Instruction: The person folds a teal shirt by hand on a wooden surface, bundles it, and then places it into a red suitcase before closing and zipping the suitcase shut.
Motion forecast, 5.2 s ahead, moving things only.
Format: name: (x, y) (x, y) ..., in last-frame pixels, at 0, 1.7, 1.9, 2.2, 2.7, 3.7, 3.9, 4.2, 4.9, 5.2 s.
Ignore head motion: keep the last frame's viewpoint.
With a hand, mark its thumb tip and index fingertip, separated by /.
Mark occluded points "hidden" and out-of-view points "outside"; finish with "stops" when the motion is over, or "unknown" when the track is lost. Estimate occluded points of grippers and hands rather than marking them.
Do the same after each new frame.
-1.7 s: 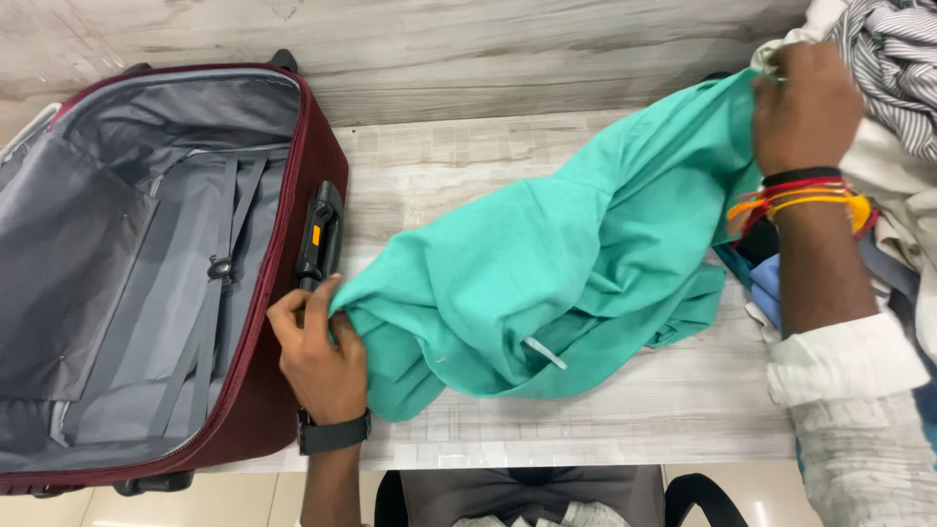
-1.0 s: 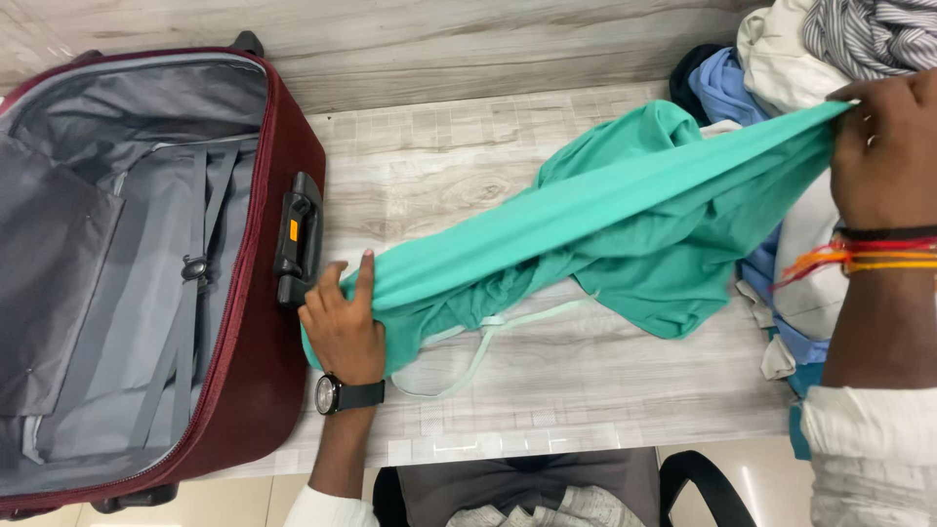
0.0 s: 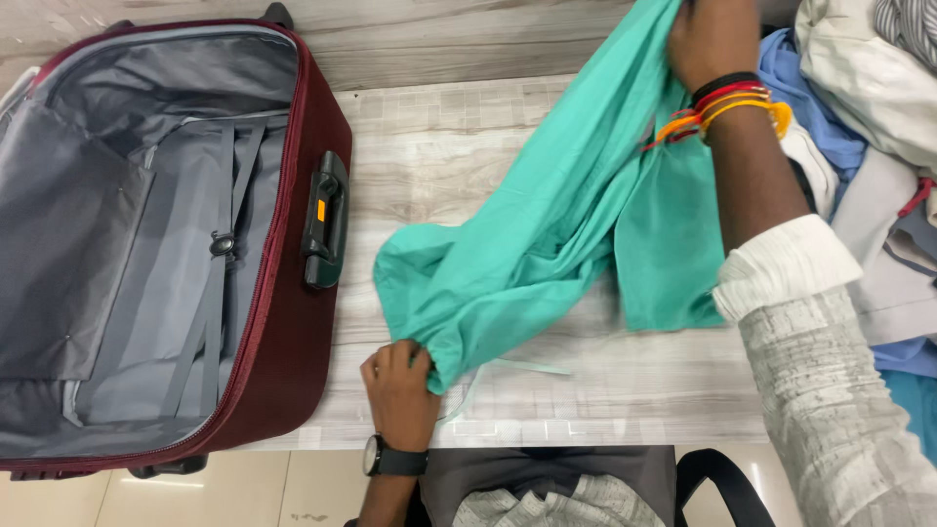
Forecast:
teal drawstring pants: (564, 220) (525, 209) (530, 215) (541, 213) (596, 271) (570, 186) (577, 148) (536, 148) (487, 146) (556, 136)
left hand: (428, 379)/(428, 358) (435, 367)/(439, 334) (449, 378)/(444, 347) (539, 287)/(524, 241) (571, 200)/(571, 197) (579, 79)/(560, 16) (629, 128)/outside (536, 106)/(483, 27) (441, 98)/(425, 64) (438, 73)/(416, 43)

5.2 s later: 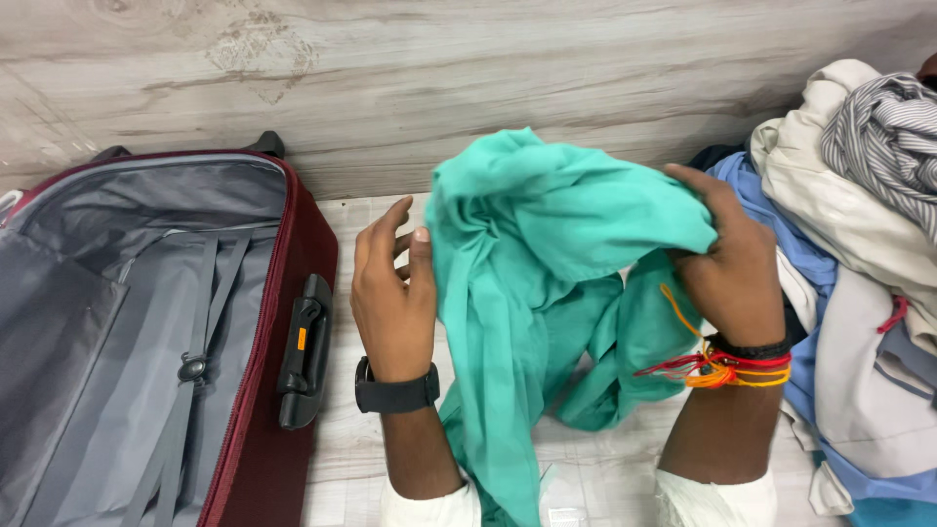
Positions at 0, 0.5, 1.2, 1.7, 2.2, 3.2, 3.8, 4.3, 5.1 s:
teal drawstring pants: (542, 271) (551, 320) (499, 306) (542, 298) (573, 345) (557, 326) (550, 327) (559, 341) (565, 355)
left hand: (427, 234)/(406, 203) (500, 290)/(500, 204) (440, 220)/(427, 192) (477, 260)/(448, 210) (432, 313)/(449, 258) (500, 257)/(499, 249) (516, 293)/(508, 280) (549, 284)/(537, 275) (547, 264)/(554, 273)
right hand: (655, 250)/(661, 175) (597, 292)/(597, 199) (510, 355)/(516, 220) (603, 268)/(607, 191) (657, 349)/(652, 267) (597, 260)/(590, 243) (579, 308)/(577, 295) (588, 255)/(590, 245) (578, 286)/(586, 261)

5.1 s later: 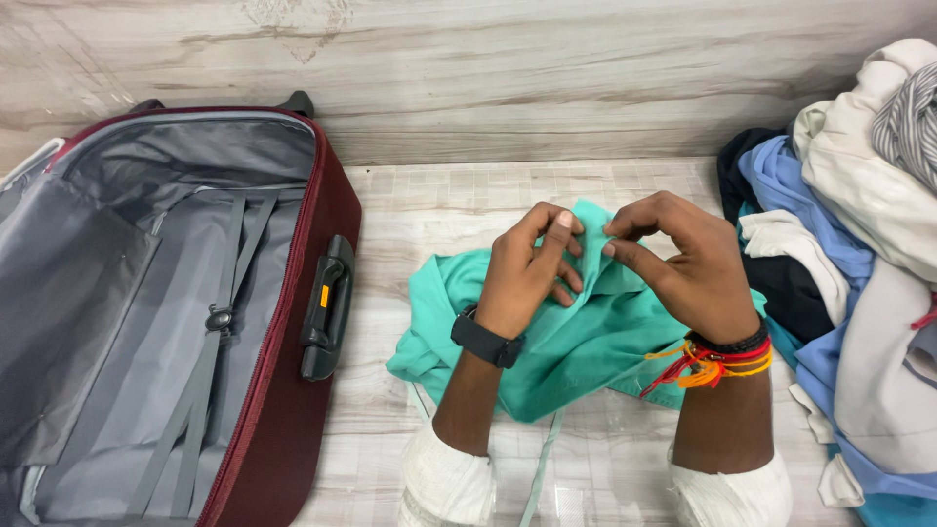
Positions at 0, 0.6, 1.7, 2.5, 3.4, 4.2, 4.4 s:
teal drawstring pants: (586, 322) (571, 328) (551, 342) (553, 331) (590, 294) (607, 273) (691, 212)
left hand: (574, 228)/(580, 239) (575, 252)/(569, 254) (547, 239)/(550, 229) (548, 268)/(543, 246) (508, 241)/(495, 177) (535, 220)/(498, 149) (493, 197)/(464, 143)
right hand: (605, 251)/(615, 226) (598, 293)/(601, 275) (587, 293)/(587, 230) (618, 283)/(599, 217) (706, 219)/(713, 185) (634, 244)/(645, 180) (699, 209)/(717, 155)

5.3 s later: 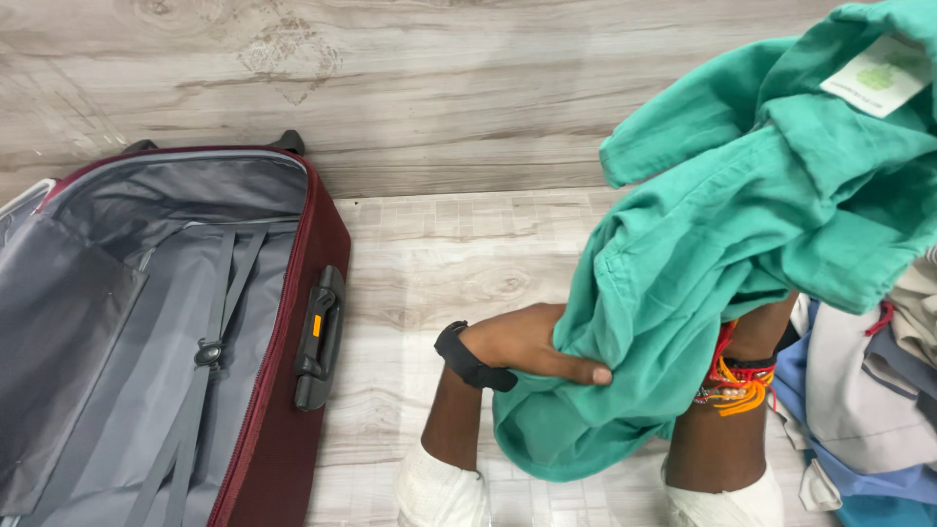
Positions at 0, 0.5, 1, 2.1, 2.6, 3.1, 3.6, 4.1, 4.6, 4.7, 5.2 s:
teal drawstring pants: (710, 234) (589, 289) (570, 321) (559, 315) (563, 325) (565, 330) (558, 360) (517, 383) (559, 373) (548, 401) (507, 412)
left hand: (603, 381)/(613, 313) (464, 257)/(445, 207) (509, 283)/(503, 257) (505, 297)/(502, 270) (507, 298)/(503, 272) (506, 298)/(506, 280) (502, 249)/(502, 235) (458, 353)/(438, 314) (426, 307)/(401, 274) (492, 376)/(480, 332) (423, 457)/(434, 444)
right hand: (722, 228)/(734, 183) (724, 273)/(753, 206) (540, 270)/(539, 240) (532, 295)/(533, 276) (533, 297)/(533, 279) (537, 296)/(544, 282) (586, 281)/(597, 267) (612, 352)/(601, 333) (737, 278)/(740, 286) (684, 320)/(680, 318) (593, 514)/(585, 469)

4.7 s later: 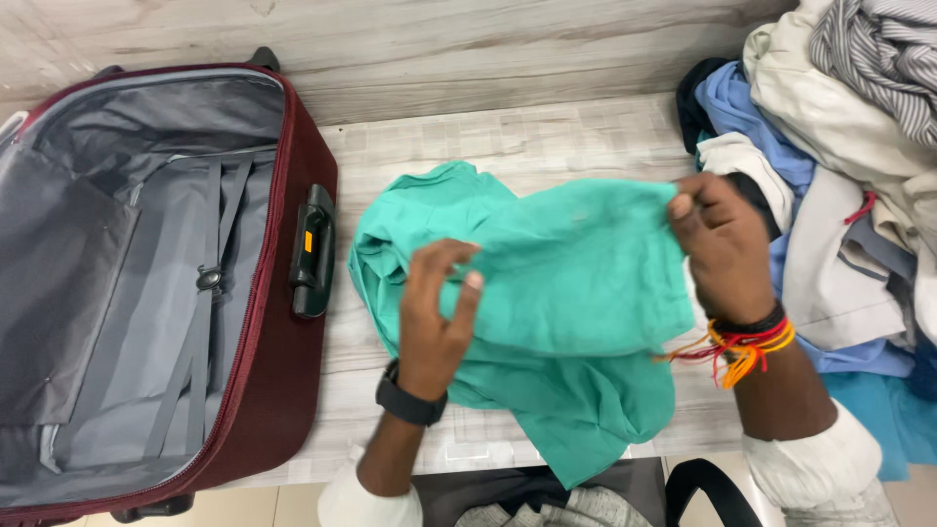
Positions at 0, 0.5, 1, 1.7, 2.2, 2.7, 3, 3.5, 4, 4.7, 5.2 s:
teal drawstring pants: (534, 300) (498, 318) (515, 304) (414, 82) (570, 189) (553, 225) (554, 319) (515, 291) (532, 233) (530, 248) (527, 250)
left hand: (476, 274)/(462, 234) (420, 363)/(431, 352) (535, 266)/(486, 165) (256, 34)/outside (449, 251)/(396, 211) (451, 285)/(446, 265) (396, 286)/(397, 276) (459, 227)/(438, 188) (512, 212)/(498, 189) (498, 201)/(495, 204) (484, 196)/(493, 208)
right hand: (666, 209)/(662, 209) (581, 400)/(573, 363) (584, 168)/(573, 132) (586, 235)/(555, 218) (580, 201)/(597, 184) (612, 226)/(614, 213) (680, 267)/(682, 272) (530, 218)/(543, 159) (544, 213)/(550, 178) (551, 215)/(557, 191) (555, 210)/(561, 186)

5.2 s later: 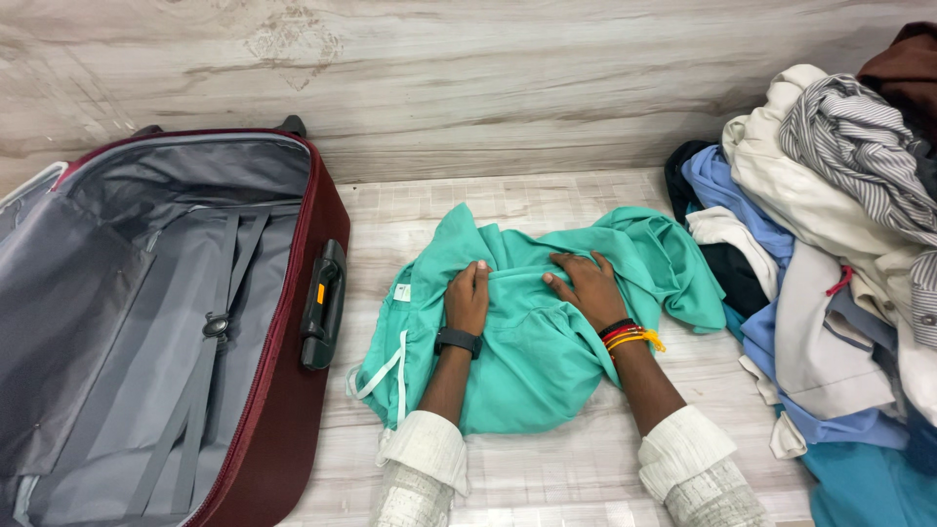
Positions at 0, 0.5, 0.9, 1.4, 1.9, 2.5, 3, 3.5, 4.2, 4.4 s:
teal drawstring pants: (520, 315) (525, 314) (532, 297) (540, 297) (537, 297) (546, 294) (543, 302) (567, 296) (544, 292) (533, 305)
left hand: (481, 263)/(488, 274) (494, 269)/(493, 274) (513, 216)/(507, 213) (545, 221)/(535, 216) (528, 216)/(523, 222) (540, 222)/(528, 227) (531, 215)/(524, 219) (548, 241)/(540, 226) (510, 214)/(503, 219) (502, 213)/(497, 220)
right hand: (547, 278)/(552, 257) (545, 282)/(551, 260) (564, 230)/(564, 213) (582, 211)/(596, 202) (551, 254)/(562, 247) (609, 206)/(614, 205) (561, 244)/(571, 232) (633, 198)/(644, 193) (569, 257)/(574, 228) (545, 297)/(542, 269)

